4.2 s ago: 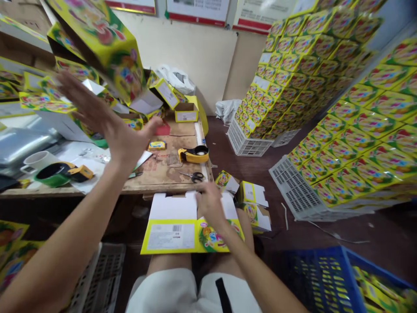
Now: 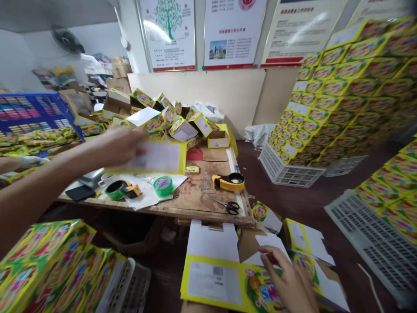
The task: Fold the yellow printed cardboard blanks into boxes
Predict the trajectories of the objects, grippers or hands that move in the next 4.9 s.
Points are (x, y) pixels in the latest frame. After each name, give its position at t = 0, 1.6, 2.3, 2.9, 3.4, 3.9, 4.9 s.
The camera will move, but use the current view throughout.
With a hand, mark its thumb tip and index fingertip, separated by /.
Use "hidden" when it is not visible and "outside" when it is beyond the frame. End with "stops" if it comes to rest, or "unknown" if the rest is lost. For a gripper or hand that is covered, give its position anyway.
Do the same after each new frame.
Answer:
yellow printed cardboard box: (149, 156) (173, 140) stops
yellow printed cardboard box: (235, 271) (240, 249) (238, 275) (239, 282) (237, 280) (181, 76) hidden
yellow printed cardboard box: hidden (303, 290) (303, 290) (303, 290) (303, 290) (242, 271) (239, 304)
right hand: (263, 254)/(261, 250) (242, 250)/(238, 263) (262, 292)/(255, 262) (261, 255)/(251, 253) (251, 256)/(256, 236) (229, 238)/(229, 228) (224, 256)/(226, 263)

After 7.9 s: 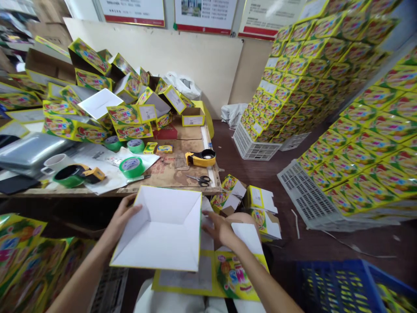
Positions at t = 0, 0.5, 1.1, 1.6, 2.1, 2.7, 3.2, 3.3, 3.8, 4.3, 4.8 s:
yellow printed cardboard box: (161, 228) outside hidden hidden hidden hidden hidden hidden hidden hidden hidden
yellow printed cardboard box: (215, 268) (206, 262) (209, 254) (218, 261) (179, 257) (181, 257) (180, 259) (180, 257) outside hidden hidden
left hand: (142, 203)/(139, 194) (115, 27)/outside (161, 242)/(164, 240) unknown
right hand: (203, 223)/(202, 213) (183, 251)/(181, 235) (183, 250)/(184, 242) (166, 266)/(174, 268) (173, 259)/(171, 260) (205, 213)/(196, 211) (185, 237)/(193, 215) (188, 233)/(196, 211) (201, 183)/(200, 182) (222, 174)/(220, 175) (232, 183)/(233, 182)

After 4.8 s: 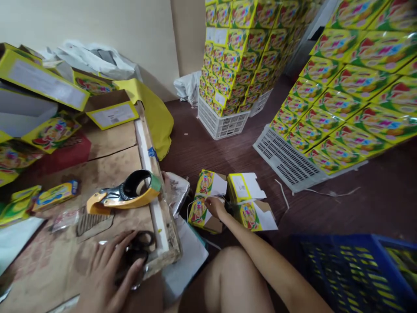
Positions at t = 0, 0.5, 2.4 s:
black-handled scissors: (134, 252) (188, 269) (258, 213)
bundle of flat yellow cardboard blanks: (251, 202) (251, 202) (261, 227)
left hand: (139, 258)/(136, 232) (186, 295)/(197, 277) (157, 245)/(157, 226)
right hand: (204, 200)/(205, 195) (200, 253)/(198, 246) (259, 213)/(259, 214)

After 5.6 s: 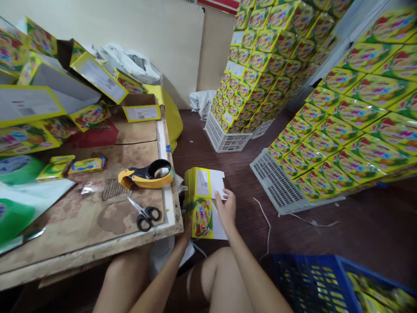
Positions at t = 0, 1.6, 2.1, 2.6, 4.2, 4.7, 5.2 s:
bundle of flat yellow cardboard blanks: (206, 204) (224, 203) (239, 275) outside hidden hidden hidden
right hand: (216, 193)/(220, 190) (235, 188)/(235, 192) (315, 309)/(268, 235) outside/(120, 307) unknown

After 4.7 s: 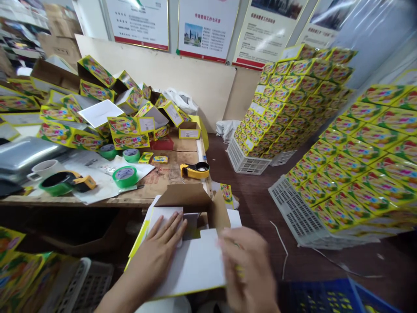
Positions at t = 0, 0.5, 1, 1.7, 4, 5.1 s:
yellow printed cardboard box: (189, 239) (186, 242) (184, 249) (147, 48) hidden hidden
yellow printed cardboard box: hidden hidden hidden (192, 240) (189, 215) hidden
left hand: (175, 246)/(190, 223) (187, 256)/(195, 234) (151, 225)/(154, 216) (159, 70)/(107, 1) (167, 215)/(169, 194) unknown
right hand: (216, 247)/(214, 229) (212, 185)/(199, 194) (190, 220)/(195, 195) (219, 186)/(216, 184) (196, 212)/(192, 206) unknown

